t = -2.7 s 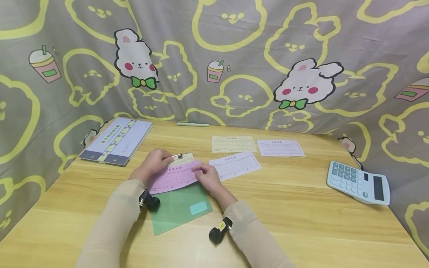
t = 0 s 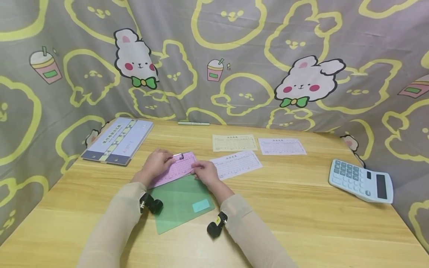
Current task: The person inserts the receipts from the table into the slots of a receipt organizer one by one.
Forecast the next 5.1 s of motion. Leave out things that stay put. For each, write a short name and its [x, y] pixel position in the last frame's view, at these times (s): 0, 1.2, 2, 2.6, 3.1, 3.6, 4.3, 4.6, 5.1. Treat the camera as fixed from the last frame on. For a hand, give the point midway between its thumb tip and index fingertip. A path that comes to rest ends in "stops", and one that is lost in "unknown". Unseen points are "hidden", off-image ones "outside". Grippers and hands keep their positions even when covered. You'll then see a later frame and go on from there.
white receipt: [237, 165] [237, 165] [237, 165] [235, 164] [235, 164] [235, 169] [233, 169] [232, 170] [224, 164]
right hand: [192, 170] [245, 151] [256, 157] [255, 159] [254, 163] [255, 159] [255, 168] [254, 168] [247, 161]

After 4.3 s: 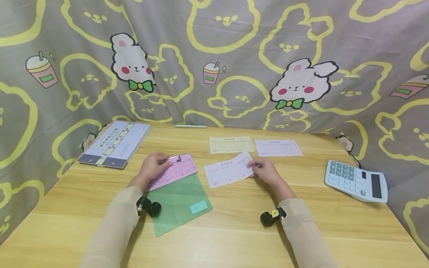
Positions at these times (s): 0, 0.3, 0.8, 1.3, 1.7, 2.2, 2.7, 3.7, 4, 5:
white receipt: [229, 170] [228, 171] [220, 166] [195, 167] [180, 172] [174, 184] [174, 185] [172, 177] [172, 177] [172, 171]
green clipboard receipt organizer: [178, 196] [178, 196] [177, 195] [177, 195] [177, 196] [179, 209] [179, 210] [177, 196] stops
right hand: [252, 169] [251, 169] [243, 162] [219, 163] [203, 169] [198, 172] [197, 172] [191, 175] [190, 174] [189, 171]

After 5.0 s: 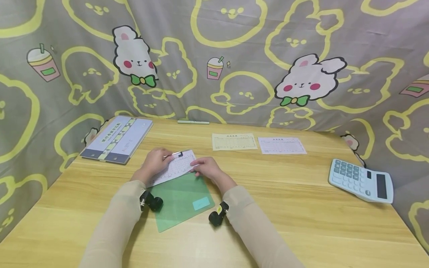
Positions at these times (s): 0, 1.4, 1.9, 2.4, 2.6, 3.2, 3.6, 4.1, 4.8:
white receipt: [282, 145] [282, 145] [282, 145] [282, 145] [282, 145] [280, 145] [278, 148] [280, 149] [275, 155]
right hand: [192, 168] [239, 145] [285, 134] [305, 142] [306, 146] [299, 149] [297, 153] stops

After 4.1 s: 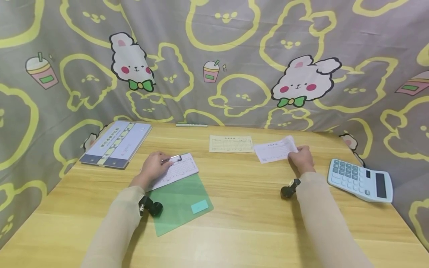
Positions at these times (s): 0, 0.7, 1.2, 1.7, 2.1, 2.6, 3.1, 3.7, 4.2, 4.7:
white receipt: [276, 150] [271, 156] [269, 160] [262, 167] [260, 169] [256, 169] [252, 164] [209, 151] [184, 170] [177, 184]
green clipboard receipt organizer: [178, 194] [179, 195] [178, 195] [179, 194] [179, 194] [179, 194] [179, 194] [179, 194] [179, 195] [182, 208]
right hand: [297, 152] [297, 156] [295, 161] [284, 169] [281, 174] [277, 168] [272, 160] [232, 150] [205, 166] [200, 172]

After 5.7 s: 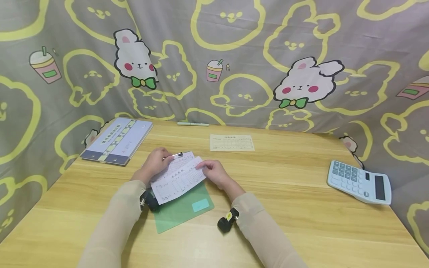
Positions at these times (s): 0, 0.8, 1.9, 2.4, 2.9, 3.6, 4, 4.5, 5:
white receipt: [178, 181] [177, 176] [176, 176] [176, 171] stops
green clipboard receipt organizer: [181, 203] [179, 194] [180, 193] stops
right hand: [199, 170] [197, 164] [195, 173] [195, 170] [194, 169] [193, 169] [192, 169] [200, 167] [234, 141]

